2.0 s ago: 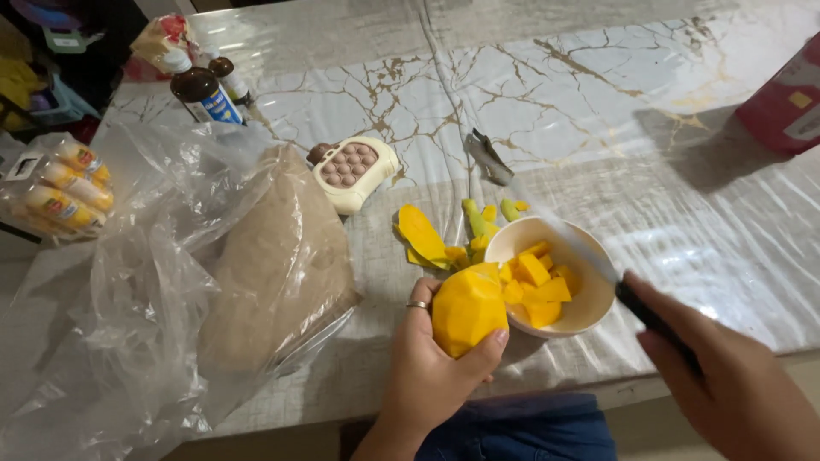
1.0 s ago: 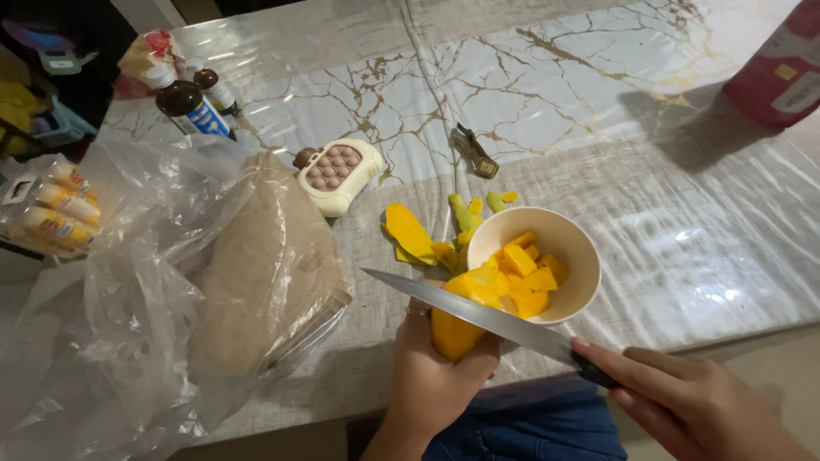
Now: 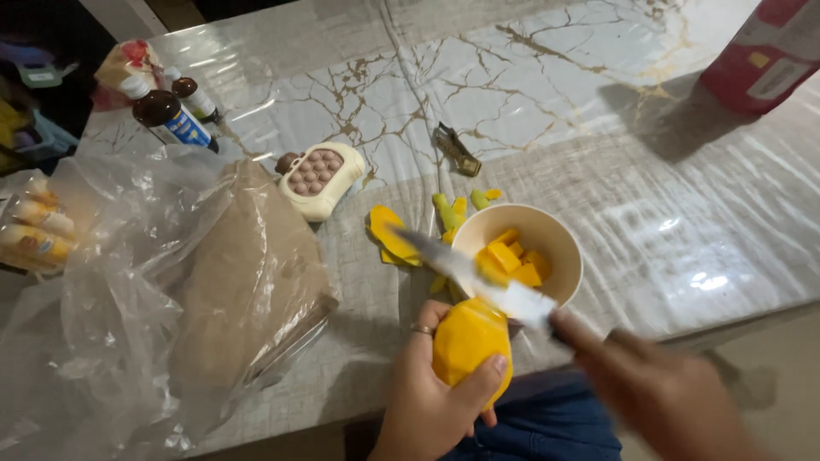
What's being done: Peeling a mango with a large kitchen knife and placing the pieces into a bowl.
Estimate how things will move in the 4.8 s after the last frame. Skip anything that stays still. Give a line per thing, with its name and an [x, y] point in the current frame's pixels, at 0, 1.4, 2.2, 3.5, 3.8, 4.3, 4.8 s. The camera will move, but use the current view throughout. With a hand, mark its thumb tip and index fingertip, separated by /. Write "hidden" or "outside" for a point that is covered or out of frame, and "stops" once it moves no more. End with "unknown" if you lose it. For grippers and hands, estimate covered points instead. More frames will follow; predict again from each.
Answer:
peeled yellow mango: [471, 347] [467, 326] [461, 339] [461, 335] [470, 338] [469, 334] [475, 326]
large black-handled kitchen knife: [506, 295] [473, 341] [487, 331] [482, 325] [475, 322] [497, 317] [548, 264]
left hand: [494, 353]/[466, 312] [494, 361]/[457, 309] [489, 344]/[473, 319] [485, 338]/[460, 302] [493, 341]/[475, 314] [491, 336]/[476, 311] [493, 334]/[469, 308]
right hand: [583, 383]/[560, 328] [586, 414]/[550, 355] [581, 396]/[546, 342] [581, 401]/[559, 350] [573, 393]/[543, 336] [584, 391]/[558, 338] [619, 324]/[593, 290]

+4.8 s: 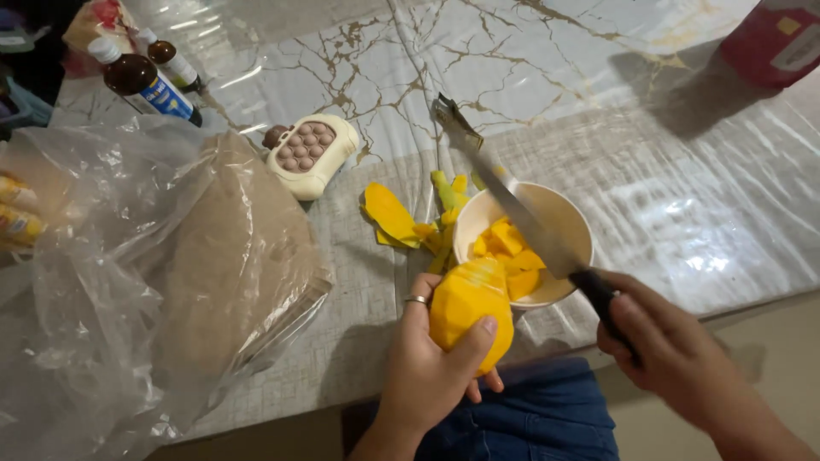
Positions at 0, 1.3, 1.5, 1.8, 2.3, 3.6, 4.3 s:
peeled yellow mango: [471, 314] [436, 296] [435, 297] [436, 295] [452, 305] [460, 310] [459, 309]
large black-handled kitchen knife: [548, 247] [459, 328] [459, 330] [460, 325] [466, 309] [536, 246] [488, 324]
left hand: [491, 323]/[466, 294] [430, 297]/[412, 262] [427, 297]/[413, 263] [416, 297]/[412, 264] [445, 311]/[452, 290] [448, 303]/[455, 278] [438, 296]/[455, 288]
right hand: [621, 309]/[595, 274] [556, 398]/[531, 340] [557, 396]/[530, 338] [552, 389]/[523, 332] [556, 381]/[531, 325] [608, 313]/[582, 288] [580, 396]/[554, 336]

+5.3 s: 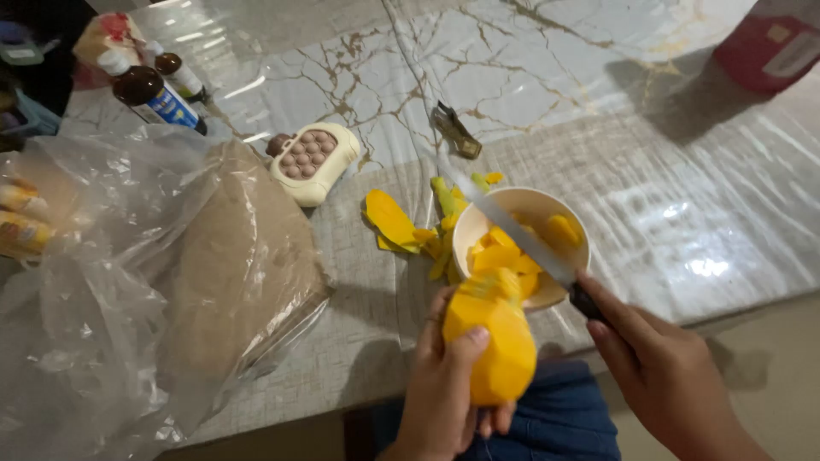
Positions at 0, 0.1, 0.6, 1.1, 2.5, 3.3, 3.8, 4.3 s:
peeled yellow mango: [489, 338] [477, 314] [464, 303] [456, 304] [461, 309] [461, 307] [455, 305] [450, 305]
large black-handled kitchen knife: [538, 252] [536, 261] [493, 320] [496, 337] [492, 311] [528, 265] [608, 296] [677, 335]
left hand: [477, 325]/[479, 287] [467, 311]/[470, 278] [501, 339]/[458, 277] [486, 334]/[451, 286] [465, 323]/[457, 304] [462, 318]/[454, 296] [457, 312]/[446, 289] [462, 318]/[442, 282]
right hand: [595, 332]/[586, 277] [599, 330]/[584, 280] [591, 381]/[564, 327] [594, 396]/[559, 335] [575, 364]/[538, 306] [593, 334]/[571, 276] [669, 338]/[642, 332] [755, 381]/[732, 375]

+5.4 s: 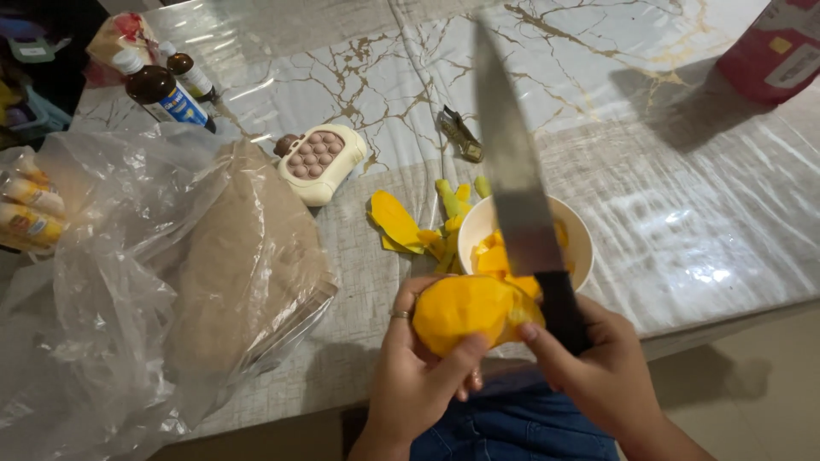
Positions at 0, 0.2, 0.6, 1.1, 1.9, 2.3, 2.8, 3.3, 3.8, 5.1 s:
peeled yellow mango: [471, 315] [490, 328] [507, 352] [480, 356] [462, 340] [474, 337] [498, 352] [499, 343] [485, 351] [478, 308]
large black-handled kitchen knife: [532, 230] [568, 206] [532, 218] [518, 229] [508, 366] [517, 355] [493, 346] [487, 306] [492, 306] [521, 355]
left hand: [478, 336]/[455, 289] [462, 336]/[483, 306] [492, 375]/[507, 301] [463, 357]/[506, 336] [490, 377]/[486, 315] [498, 385]/[507, 322] [509, 374]/[524, 345] [517, 347]/[535, 353] [502, 355]/[517, 353] [527, 368]/[457, 275]
right hand: [528, 332]/[530, 319] [547, 305]/[551, 300] [528, 313]/[529, 291] [530, 335]/[533, 298] [595, 414]/[594, 376] [608, 400]/[613, 359] [578, 390]/[601, 360] [563, 369]/[593, 344] [552, 366]/[581, 349] [613, 413]/[614, 379]

